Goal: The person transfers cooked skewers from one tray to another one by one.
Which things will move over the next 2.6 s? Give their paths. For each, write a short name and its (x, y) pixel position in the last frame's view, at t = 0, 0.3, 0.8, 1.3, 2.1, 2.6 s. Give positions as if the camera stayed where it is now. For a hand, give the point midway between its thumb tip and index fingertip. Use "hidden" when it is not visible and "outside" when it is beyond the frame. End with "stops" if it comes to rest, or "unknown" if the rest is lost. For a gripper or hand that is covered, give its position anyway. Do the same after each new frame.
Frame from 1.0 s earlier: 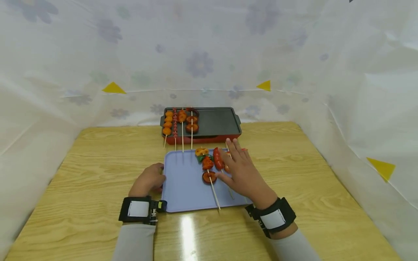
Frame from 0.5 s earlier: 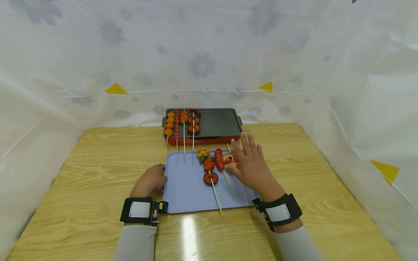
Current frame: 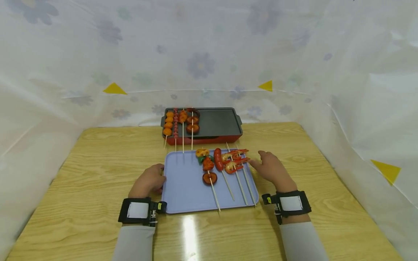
left hand: (165, 174) (164, 173) (165, 173) (165, 172) (200, 152) (200, 136)
right hand: (256, 157) (252, 163) (250, 169) stops

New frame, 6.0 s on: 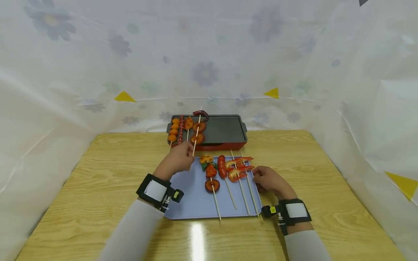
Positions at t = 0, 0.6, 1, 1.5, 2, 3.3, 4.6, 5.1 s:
mushroom skewer: (199, 130) (201, 151) (197, 162) (190, 173) (191, 175) stops
left hand: (195, 156) (194, 180) (190, 191) (186, 201) (189, 202) (191, 183) (197, 157) (197, 145)

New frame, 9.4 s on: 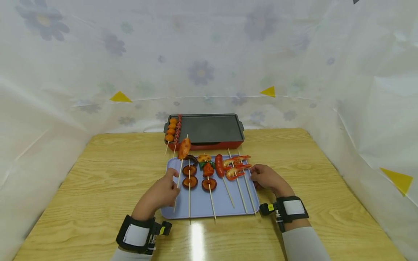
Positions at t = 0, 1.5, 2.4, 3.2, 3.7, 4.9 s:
chicken wing skewer: (184, 149) (178, 168) stops
left hand: (181, 183) (177, 200) (183, 174) (176, 140) (175, 149) (173, 150)

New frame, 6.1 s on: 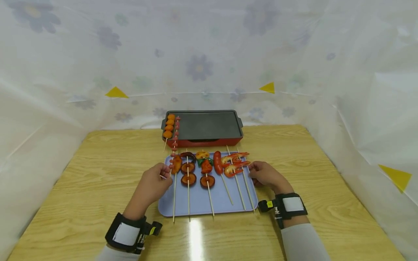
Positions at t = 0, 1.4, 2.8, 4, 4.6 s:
thin red meat skewer: (176, 138) (168, 174) (178, 173) stops
left hand: (172, 176) (164, 207) (175, 206) (177, 170) (173, 142)

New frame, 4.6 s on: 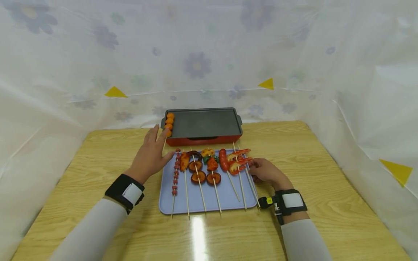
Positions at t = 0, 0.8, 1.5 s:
left hand: (172, 140) (165, 142) (164, 146)

